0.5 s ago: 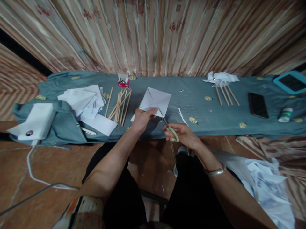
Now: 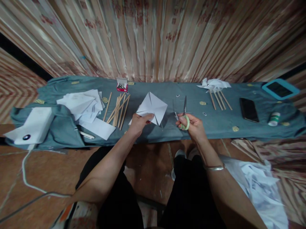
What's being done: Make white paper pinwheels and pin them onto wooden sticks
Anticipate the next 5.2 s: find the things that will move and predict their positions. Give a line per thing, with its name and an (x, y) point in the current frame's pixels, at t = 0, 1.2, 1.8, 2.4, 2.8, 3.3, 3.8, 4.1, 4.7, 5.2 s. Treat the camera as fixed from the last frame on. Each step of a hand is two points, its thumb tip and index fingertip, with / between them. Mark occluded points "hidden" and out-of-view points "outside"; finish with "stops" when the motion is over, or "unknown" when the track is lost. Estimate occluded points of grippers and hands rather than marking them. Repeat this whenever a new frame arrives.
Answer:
white paper square with diagonal cuts: (153, 108) (165, 106) (152, 95) (145, 101) (147, 102) stops
green-handled scissors: (182, 117) (189, 106) (169, 114) (157, 122) stops
left hand: (155, 115)/(152, 114) (171, 109)/(165, 111) (160, 99)/(154, 98) (149, 105)/(147, 103) (150, 106)/(146, 103) (150, 106)/(147, 105) (150, 107)/(147, 106) (149, 106)/(145, 106) (149, 106)/(147, 105) (151, 108)/(148, 107)
right hand: (179, 118)/(178, 117) (180, 104)/(181, 103) (166, 112)/(160, 116) (153, 123)/(148, 128) (152, 123)/(148, 128) (152, 124)/(148, 128) stops

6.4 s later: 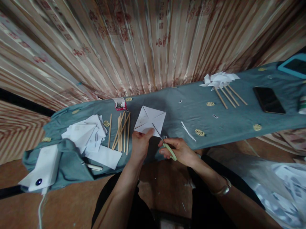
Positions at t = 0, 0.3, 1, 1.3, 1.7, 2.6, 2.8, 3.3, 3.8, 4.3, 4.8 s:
white paper square with diagonal cuts: (150, 121) (152, 122) (159, 124) (162, 126) (168, 131) stops
green-handled scissors: (164, 143) (164, 143) (178, 139) (189, 127) (193, 121) stops
green and white glue stick: hidden hidden hidden (142, 134) (142, 134) (142, 132) (144, 129) (170, 140) (181, 129) (181, 129) (187, 123)
white glue stick cap: hidden hidden hidden (139, 144) (139, 144) hidden hidden (161, 150) (155, 140) (147, 135) (140, 131)
right hand: (157, 150)/(159, 149) (157, 151)/(159, 149) (177, 146)/(177, 138) (192, 133)/(193, 125) (196, 128)/(198, 120) (195, 123)/(193, 120) (189, 124)/(185, 123) (172, 137)/(167, 137) (183, 122)/(179, 129) (180, 125)/(180, 126) (183, 124)/(186, 122)

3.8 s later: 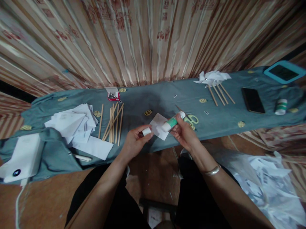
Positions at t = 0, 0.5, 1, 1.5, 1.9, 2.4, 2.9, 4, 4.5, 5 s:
green and white glue stick: (173, 122) (173, 121) (179, 116) (178, 120) (173, 118) (168, 115) (166, 115) (162, 119) (164, 120) (166, 119)
white glue stick cap: (147, 132) (140, 127) (133, 123) stops
left hand: (153, 133)/(153, 127) (142, 128)/(144, 118) (163, 141)/(164, 131) (163, 143)/(162, 130) (164, 143)/(163, 131) (165, 144)/(164, 133) stops
right hand: (176, 115)/(172, 122) (172, 118)/(173, 120) (175, 117)/(179, 116) (173, 117)/(175, 117) (166, 121)/(169, 118) (162, 120)/(165, 118) (160, 121)/(163, 120) (158, 125)/(161, 125) (160, 126)/(162, 125) (162, 126)/(163, 123)

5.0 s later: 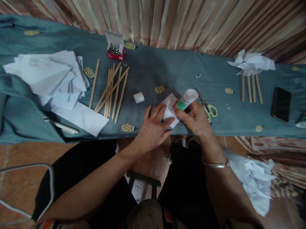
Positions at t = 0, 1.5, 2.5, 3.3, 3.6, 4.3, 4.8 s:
green and white glue stick: (185, 101) (181, 100) (187, 99) (208, 95) (191, 97) (180, 103) (176, 104)
white glue stick cap: (139, 97) (139, 97) (139, 97) (141, 96) (138, 97) (155, 106) (157, 107)
left hand: (171, 133)/(174, 119) (171, 132)/(174, 119) (171, 132)/(173, 119) (142, 98)/(143, 98) (141, 103)/(140, 93) (159, 112)/(160, 101) (160, 112)/(160, 102)
right hand: (174, 109)/(176, 107) (172, 107)/(173, 106) (179, 105)/(181, 104) (201, 92)/(199, 95) (194, 92)/(185, 95) (186, 97)/(182, 101) (182, 98)/(176, 103)

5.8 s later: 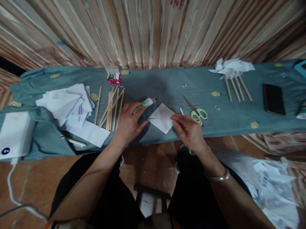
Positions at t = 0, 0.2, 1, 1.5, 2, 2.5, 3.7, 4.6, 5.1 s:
left hand: (146, 121)/(147, 110) (159, 132)/(163, 128) (162, 129)/(163, 128) (162, 132)/(165, 128) (162, 130)/(165, 128) (163, 130)/(164, 129) (161, 130)/(164, 128) (162, 134)/(162, 130) (160, 133)/(160, 132)
right hand: (174, 122)/(169, 120) (174, 127)/(167, 124) (168, 131)/(165, 125) (167, 127)/(166, 128) (166, 126)/(167, 126) (166, 126)/(167, 127) (169, 129)/(162, 124) (174, 126)/(169, 122) (171, 132)/(167, 126)

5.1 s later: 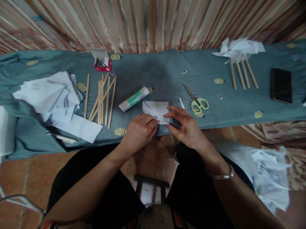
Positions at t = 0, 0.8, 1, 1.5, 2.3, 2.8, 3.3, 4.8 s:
right hand: (169, 125)/(164, 119) (161, 119)/(160, 120) (160, 119)/(160, 120) (161, 119)/(161, 121) (162, 119)/(158, 117) (161, 124)/(153, 120) (173, 116)/(164, 108) (172, 130)/(165, 124)

